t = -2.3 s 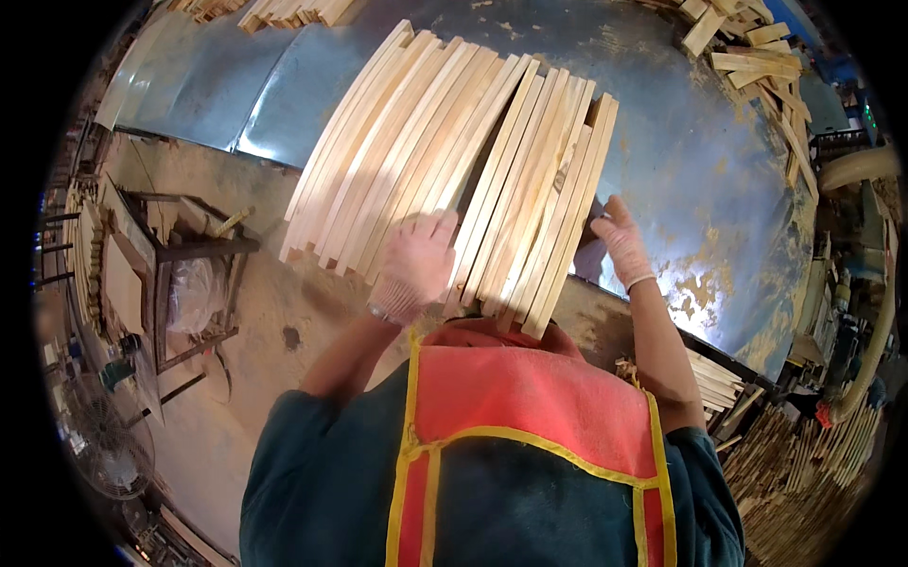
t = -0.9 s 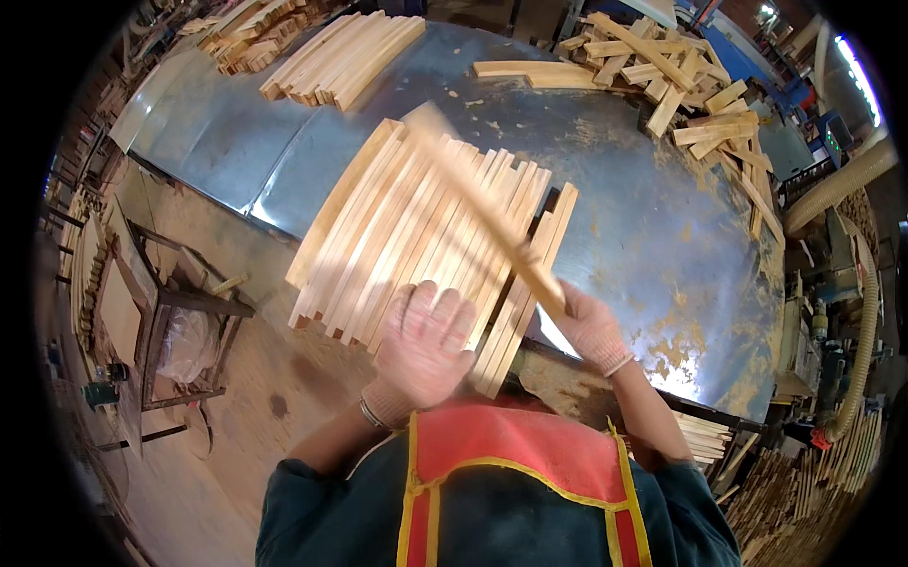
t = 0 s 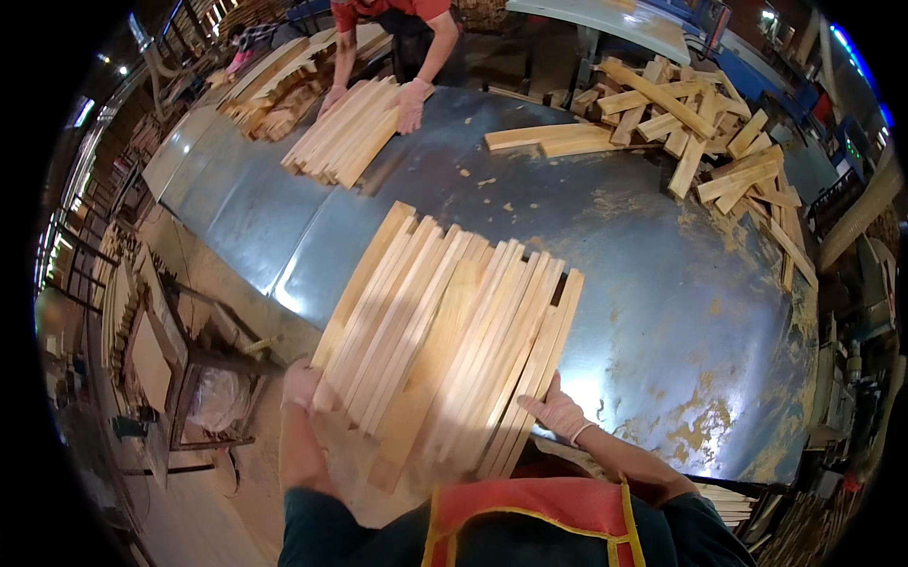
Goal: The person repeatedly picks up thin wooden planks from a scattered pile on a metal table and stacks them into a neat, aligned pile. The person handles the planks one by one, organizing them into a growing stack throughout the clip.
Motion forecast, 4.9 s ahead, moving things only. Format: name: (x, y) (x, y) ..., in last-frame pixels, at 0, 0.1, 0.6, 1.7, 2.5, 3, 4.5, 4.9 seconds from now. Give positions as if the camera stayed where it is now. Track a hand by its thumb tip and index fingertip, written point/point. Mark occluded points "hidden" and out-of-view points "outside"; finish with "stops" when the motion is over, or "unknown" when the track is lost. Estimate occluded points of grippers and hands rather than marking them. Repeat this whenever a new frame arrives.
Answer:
stack of aligned wooden planks: (447, 340) (440, 348) (435, 339) (347, 284) stops
pair of thin wooden planks: (553, 139) (553, 139) (553, 139) (561, 135) (563, 157) (536, 242) (404, 316) (396, 321)
left hand: (310, 373)/(309, 370) (301, 390)/(294, 390) (355, 319)/(341, 325) (476, 161)/(490, 136) (524, 182)/(534, 150) (418, 303)/(426, 324) (393, 399)/(386, 357) (376, 366)/(384, 344)
right hand: (514, 401)/(555, 374) (510, 404)/(550, 377) (512, 407)/(515, 382) (595, 301)/(622, 297) (592, 300)/(618, 298) (567, 267)/(587, 269) (429, 372)/(445, 360) (551, 362)/(559, 356)

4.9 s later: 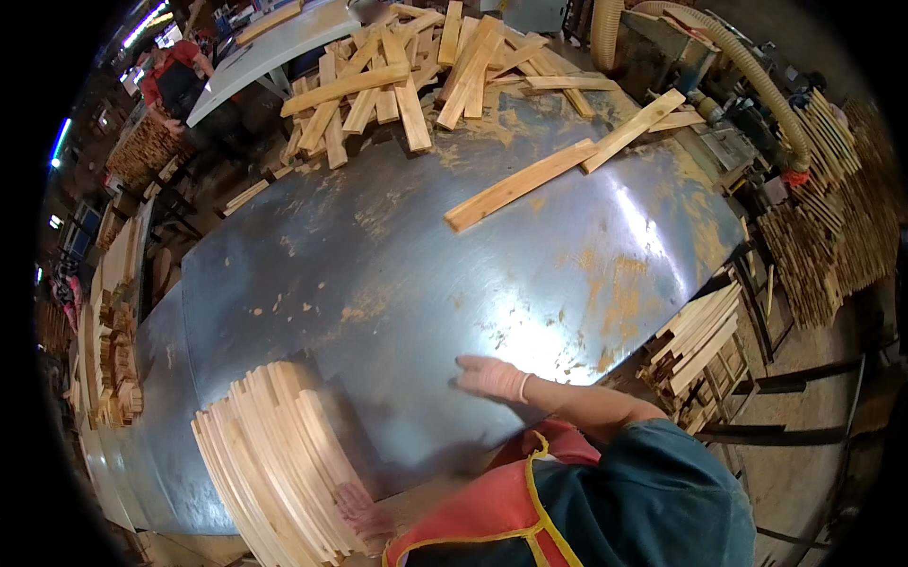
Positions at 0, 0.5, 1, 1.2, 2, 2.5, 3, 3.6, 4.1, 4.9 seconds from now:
thin wooden plank: (521, 184) (501, 194) (466, 295) (472, 298) (467, 148) (429, 101) stops
thin wooden plank with a knot: (633, 130) (633, 130) (633, 130) (633, 130) (633, 130) (550, 174) (500, 243) (444, 327) (460, 336) (441, 340)
thin wooden plank: hidden hidden hidden hidden hidden (465, 237) (465, 237) (465, 237) (465, 237) (413, 225)
left hand: (362, 498)/(347, 481) (365, 508)/(338, 488) (478, 384)/(478, 375) (497, 390)/(477, 378) (440, 423)/(416, 402) (432, 436)/(407, 416) (441, 420)/(416, 404) (517, 403)/(489, 381) (502, 398)/(482, 377) (472, 381)/(475, 376)
right hand: (456, 380)/(460, 364) (501, 213)/(484, 198) (483, 318)/(459, 292) (500, 369)/(485, 364) (504, 255)/(497, 236) (568, 179)/(551, 158) (510, 244)/(499, 260) (473, 362)/(457, 361) (487, 357)/(469, 361) (498, 215)/(482, 184)

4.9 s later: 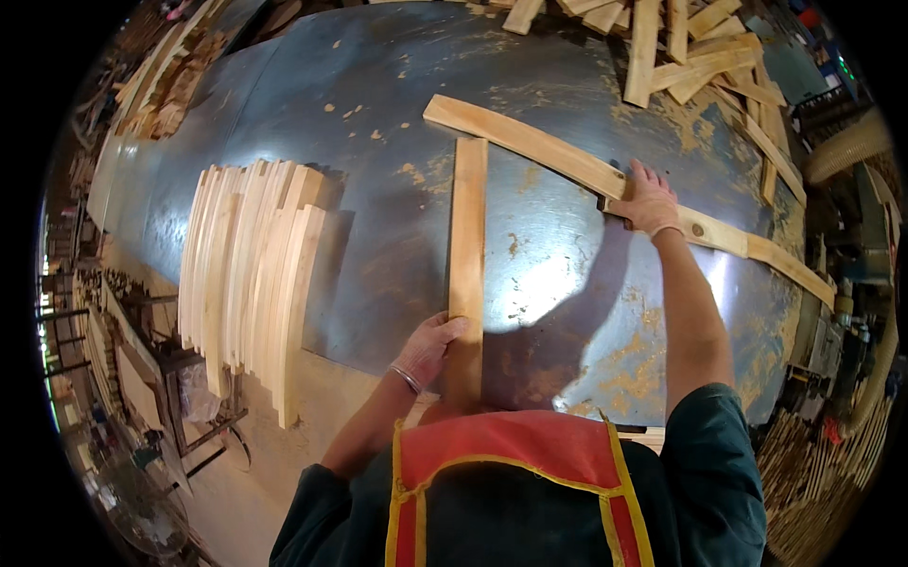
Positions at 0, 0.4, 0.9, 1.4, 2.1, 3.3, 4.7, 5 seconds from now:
thin wooden plank with a knot: (467, 266) (451, 278) (398, 256) (267, 284) (257, 278) stops
thin wooden plank: (531, 143) (496, 211) (458, 214) (490, 200) (433, 221) (319, 286) (305, 303) (305, 303)
thin wooden plank with a knot: (685, 227) (685, 227) (685, 227) (685, 227) (609, 277) (627, 261) (547, 258) (450, 281)
thin wooden plank: (790, 266) (790, 266) (790, 266) (790, 266) (790, 266) (790, 266) (570, 275) (430, 318)
left hand: (462, 322)/(470, 317) (441, 317)/(457, 315) (430, 345)/(425, 319) (266, 312)/(249, 285) (397, 298)/(387, 283) (308, 334)/(287, 305) (505, 359)/(511, 319) (443, 389)/(422, 344)
right hand: (617, 200)/(629, 159) (546, 283)/(542, 291) (468, 340)/(464, 309) (504, 310)/(532, 261) (606, 307)/(638, 278) (633, 301)/(645, 285) (579, 225)/(569, 234) (456, 291)/(457, 289)

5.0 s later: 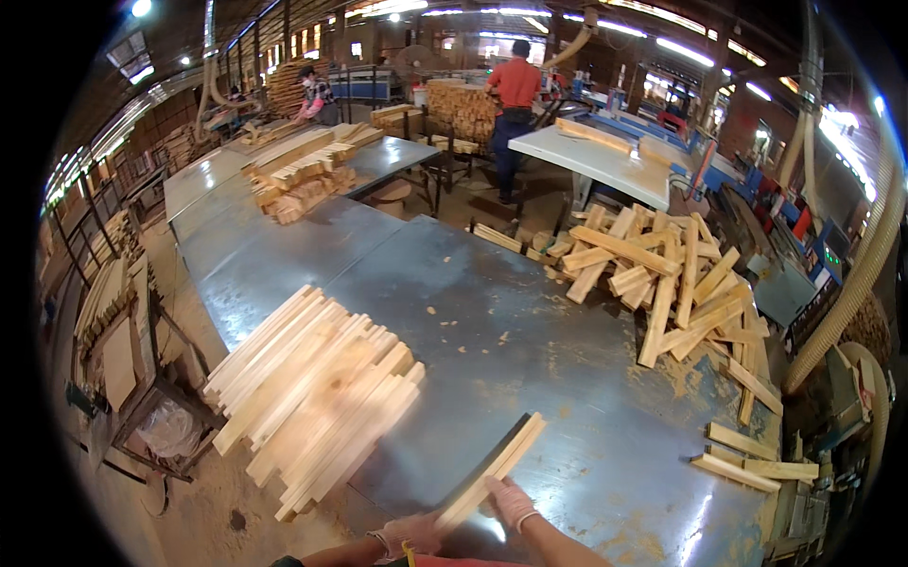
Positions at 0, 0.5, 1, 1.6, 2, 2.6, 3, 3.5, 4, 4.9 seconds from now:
thin wooden plank with a knot: (487, 471) (357, 438) hidden hidden hidden hidden hidden hidden hidden hidden
thin wooden plank: (497, 475) (367, 445) hidden hidden hidden hidden hidden hidden hidden hidden
left hand: (457, 545)/(447, 510) (373, 460)/(369, 436) (401, 442)/(392, 410) stops
right hand: (487, 479)/(484, 481) (554, 488)/(577, 475) (562, 507)/(586, 495) stops

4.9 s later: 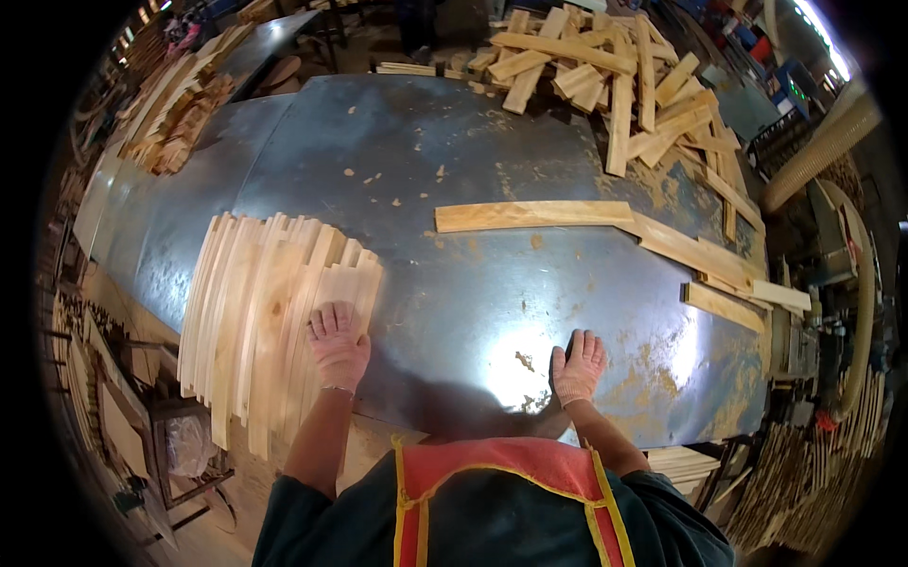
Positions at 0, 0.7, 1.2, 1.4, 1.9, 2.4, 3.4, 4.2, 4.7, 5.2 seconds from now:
thin wooden plank: (533, 215) (468, 217) (463, 320) (438, 319) (371, 337) (381, 352) hidden hidden hidden hidden
pair of thin wooden planks: (688, 251) (688, 251) (688, 251) (688, 251) (688, 251) (617, 262) (362, 342) (365, 358) stops
thin wooden plank: (724, 308) (724, 308) (724, 308) (724, 308) (724, 308) (724, 308) (724, 308) (706, 334) (695, 407) (659, 513)
left hand: (360, 336)/(338, 303) (354, 347)/(333, 313) (369, 340)/(344, 304) (439, 340)/(420, 313) (370, 368)/(350, 331) (551, 396)/(536, 367) (361, 375)/(333, 354) (485, 374)/(482, 344) (481, 351)/(479, 324) (470, 357)/(472, 327)
right hand: (557, 350)/(581, 332) (535, 251)/(528, 225) (476, 352)/(463, 342) (428, 404)/(426, 382) (636, 282)/(644, 257) (614, 274)/(589, 264) (619, 363)/(617, 370) (669, 354)/(670, 337) (672, 409)/(690, 400) (643, 503)/(651, 504)

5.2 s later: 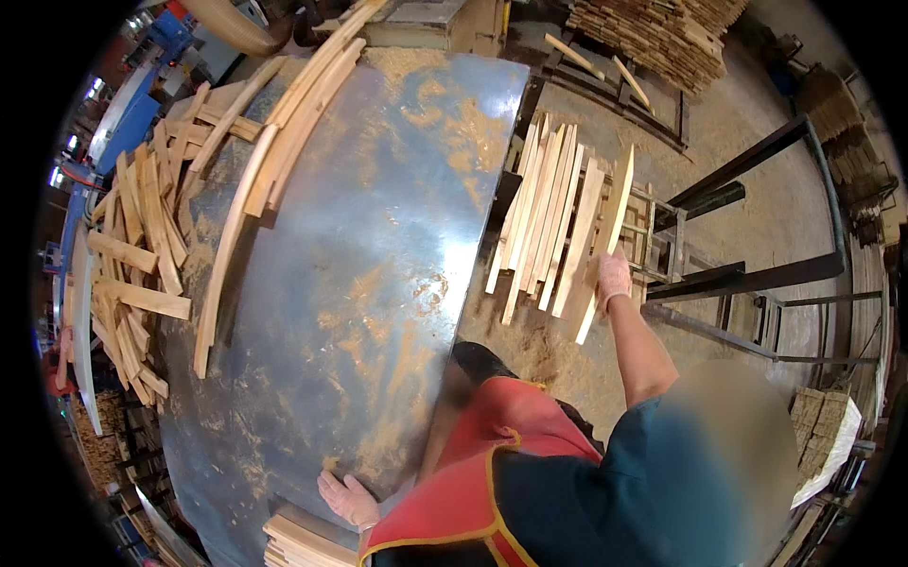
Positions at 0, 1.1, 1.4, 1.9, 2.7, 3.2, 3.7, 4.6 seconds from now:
thin wooden plank: hidden (245, 249) (289, 269) (307, 520) outside outside stops
thin wooden plank: hidden hidden hidden hidden (232, 363) (223, 374) (251, 425) (335, 540)
thin wooden plank: hidden hidden hidden hidden (183, 253) (183, 253) (237, 275) (316, 552)
thin wooden plank with a knot: hidden (236, 338) (236, 338) (236, 338) (236, 338) (236, 338) (255, 292) (344, 505)
left hand: (347, 478)/(322, 472) (351, 457)/(331, 463) (341, 443)/(320, 451) (333, 543)/(330, 532) outside (389, 481)/(351, 479) (337, 429)/(301, 445) (427, 535)/(401, 541)
right hand: (592, 259)/(599, 241) (244, 233)/(223, 230) (292, 258)/(272, 260) (314, 489)/(281, 512) (365, 444)/(345, 424) (293, 326)/(274, 306) (277, 246)/(245, 241) (350, 519)/(355, 489)

